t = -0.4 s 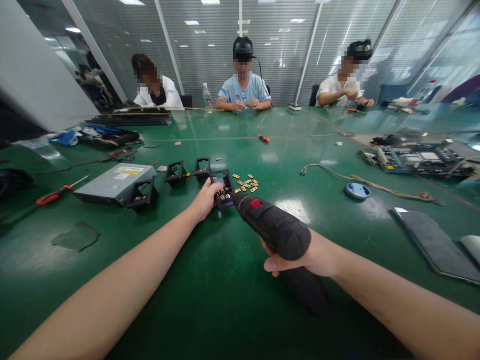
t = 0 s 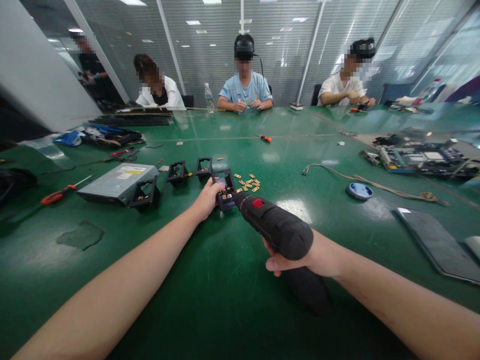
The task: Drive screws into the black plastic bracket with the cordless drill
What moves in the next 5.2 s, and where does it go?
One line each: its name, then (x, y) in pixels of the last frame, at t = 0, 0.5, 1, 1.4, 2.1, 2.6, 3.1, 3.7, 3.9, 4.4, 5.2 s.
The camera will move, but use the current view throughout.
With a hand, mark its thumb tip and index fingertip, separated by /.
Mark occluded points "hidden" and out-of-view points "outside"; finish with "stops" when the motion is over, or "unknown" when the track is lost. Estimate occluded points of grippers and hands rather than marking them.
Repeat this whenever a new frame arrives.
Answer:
right hand: (264, 274)/(271, 260) (264, 275)/(271, 260) (264, 276)/(272, 260) (264, 275)/(271, 258) (263, 278)/(275, 262) (262, 276)/(274, 260) (263, 276)/(274, 263) (264, 276)/(272, 261) (264, 275)/(272, 261) (263, 276)/(273, 264) (268, 274)/(267, 249)

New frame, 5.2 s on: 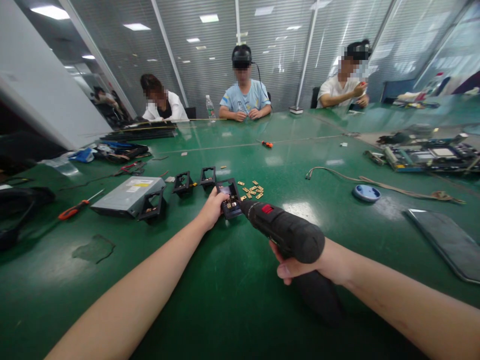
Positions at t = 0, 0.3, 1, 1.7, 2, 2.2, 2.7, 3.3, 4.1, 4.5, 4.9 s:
right hand: (277, 285)/(274, 258) (271, 282)/(269, 257) (268, 275)/(261, 252) (265, 277)/(263, 253) stops

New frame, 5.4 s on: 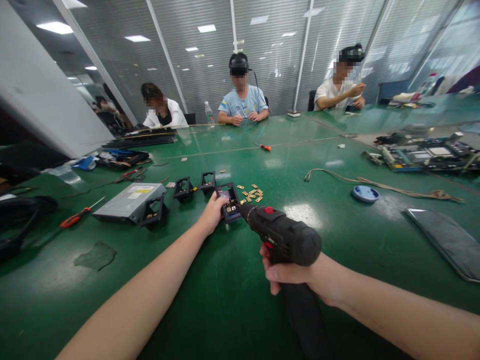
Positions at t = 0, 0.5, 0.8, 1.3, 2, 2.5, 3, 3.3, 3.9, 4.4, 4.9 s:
right hand: (263, 279)/(262, 258) (264, 280)/(262, 258) (265, 279)/(260, 255) (273, 284)/(262, 257) (275, 284)/(273, 260) stops

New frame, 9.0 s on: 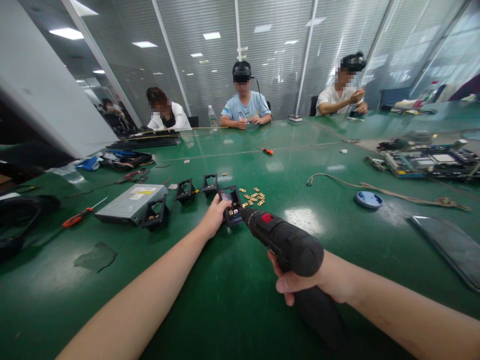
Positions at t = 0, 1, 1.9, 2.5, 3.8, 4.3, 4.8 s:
black and red cordless drill: (293, 250) (292, 249) (293, 249) (293, 249) (292, 250) (293, 250) (297, 259)
right hand: (275, 297)/(269, 261) (274, 299)/(267, 259) (275, 300)/(261, 255) (275, 301)/(268, 262) (275, 301)/(265, 261) (274, 300)/(274, 266) (277, 308)/(277, 280)

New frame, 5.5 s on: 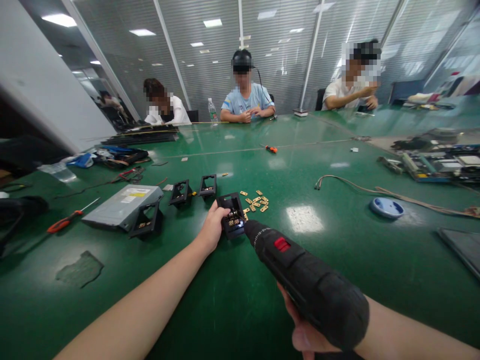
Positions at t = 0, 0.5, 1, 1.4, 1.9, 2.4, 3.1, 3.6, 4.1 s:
black and red cordless drill: (315, 292) (309, 289) (304, 288) (305, 285) stops
right hand: outside/(300, 337) outside/(286, 326) outside/(295, 330) (288, 359)/(295, 328) (290, 357)/(294, 322) (289, 357)/(291, 318) (286, 354)/(290, 310) (289, 358)/(280, 298) (288, 359)/(281, 302)

